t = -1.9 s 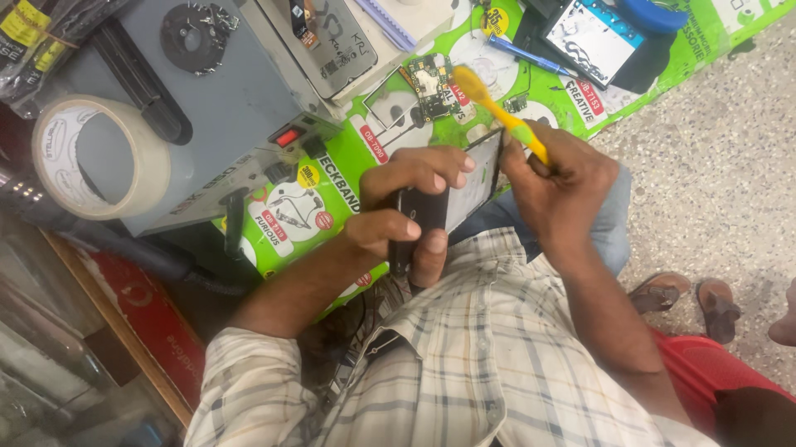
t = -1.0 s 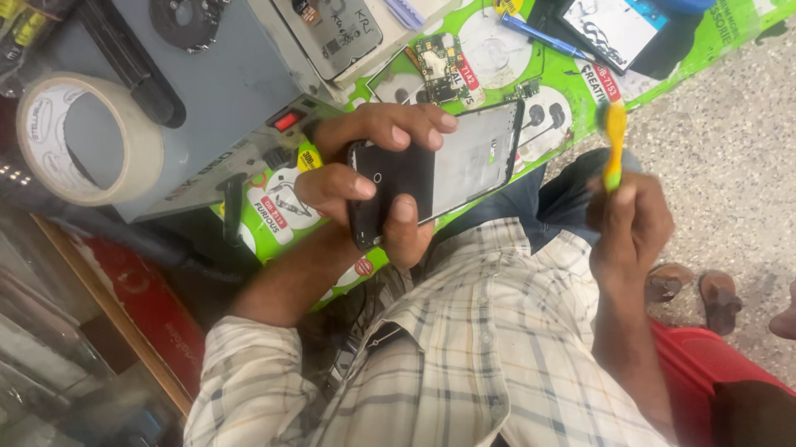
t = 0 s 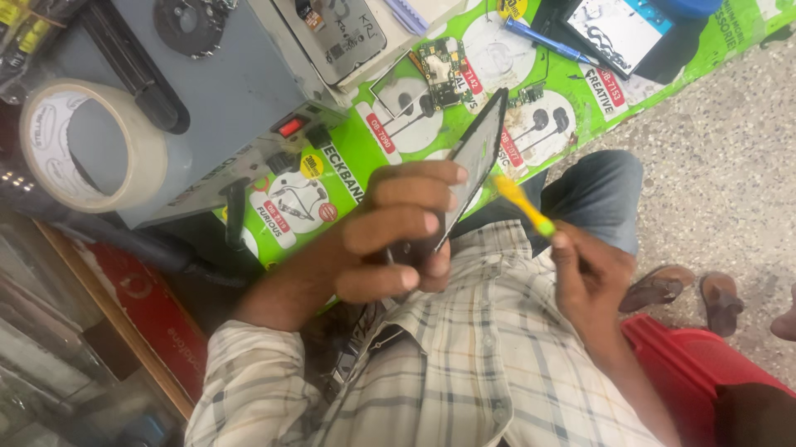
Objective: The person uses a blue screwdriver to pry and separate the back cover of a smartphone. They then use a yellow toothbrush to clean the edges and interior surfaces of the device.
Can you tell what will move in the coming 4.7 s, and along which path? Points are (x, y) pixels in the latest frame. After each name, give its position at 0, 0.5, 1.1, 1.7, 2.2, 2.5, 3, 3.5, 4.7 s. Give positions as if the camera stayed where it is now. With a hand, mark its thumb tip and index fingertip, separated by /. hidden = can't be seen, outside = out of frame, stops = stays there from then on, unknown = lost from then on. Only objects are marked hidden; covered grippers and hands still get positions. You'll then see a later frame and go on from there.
black and grey smartphone frame: (454, 189) (468, 194) (428, 185) (416, 169) (410, 170) (419, 177) (431, 181) (424, 185) (445, 189)
yellow and green toothbrush: (539, 221) (543, 217) (588, 172) (569, 230) (530, 222) (579, 224) (578, 224) (547, 185) (533, 225)
left hand: (450, 242)/(405, 267) (468, 259)/(434, 298) (412, 218)/(367, 197) (337, 237)/(348, 143) (352, 262)/(347, 160) (378, 284)/(354, 190) (413, 312)/(377, 230) (417, 313)/(370, 237) (438, 323)/(393, 249)
right hand: (563, 228)/(554, 223) (565, 220)/(557, 213) (607, 191)/(597, 188) (589, 234)/(583, 244) (534, 232)/(549, 217) (583, 234)/(599, 218) (582, 230)/(587, 227) (570, 221)/(573, 217) (549, 242)/(555, 223)

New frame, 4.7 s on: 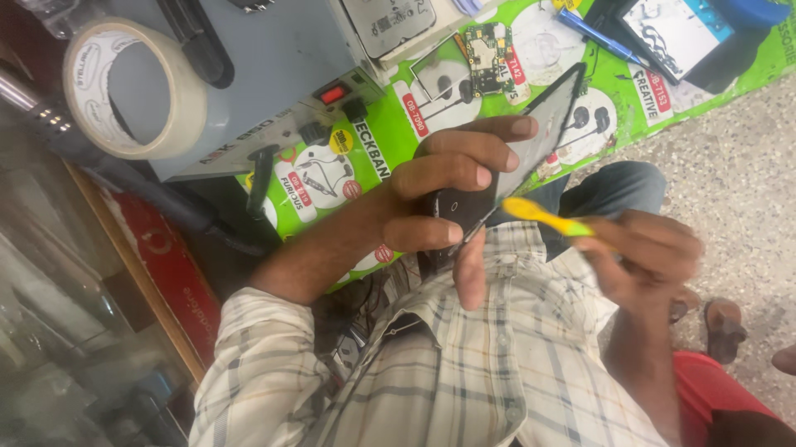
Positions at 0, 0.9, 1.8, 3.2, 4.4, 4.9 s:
black and grey smartphone frame: (504, 176) (525, 188) (534, 163) (573, 147) (564, 153) (566, 152)
yellow and green toothbrush: (566, 226) (541, 255) (641, 165) (672, 174) (642, 199) (642, 194)
left hand: (475, 312)/(448, 231) (512, 307)/(477, 215) (465, 76)/(578, 44) (535, 104)/(550, 63) (533, 109)/(547, 63) (526, 119)/(559, 70)
right hand: (581, 244)/(590, 226) (532, 226)/(535, 206) (558, 196)/(563, 195) (571, 177)/(587, 197) (556, 183)/(573, 208) (558, 193)/(574, 218)

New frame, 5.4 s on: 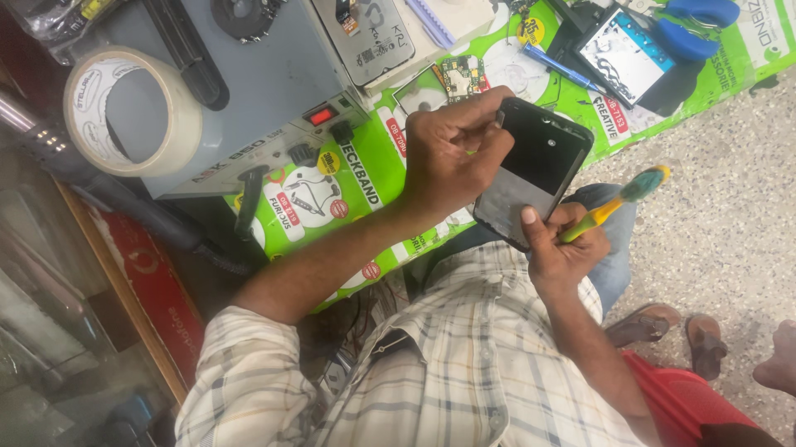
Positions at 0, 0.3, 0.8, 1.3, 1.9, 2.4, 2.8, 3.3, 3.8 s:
black and grey smartphone frame: (532, 174) (534, 175) (542, 171) (527, 174) (530, 172) (524, 161) (515, 165) (529, 146) (529, 160)
yellow and green toothbrush: (604, 212) (605, 212) (621, 199) (601, 208) (604, 201) (588, 179) (568, 186) (601, 163) (594, 167)
left hand: (502, 128)/(517, 113) (504, 143)/(525, 102) (500, 141)/(524, 93) (501, 124)/(501, 95) (499, 141)/(507, 95) (510, 95)/(508, 90) (504, 87)/(495, 96) (525, 97)/(508, 111) (511, 95)/(514, 89)
right hand: (528, 204)/(546, 227) (532, 214)/(549, 237) (541, 211)/(557, 230) (527, 210)/(543, 231) (530, 209)/(546, 230) (523, 191)/(540, 211) (520, 184)/(537, 201) (540, 176)/(558, 199) (529, 178)/(553, 202)

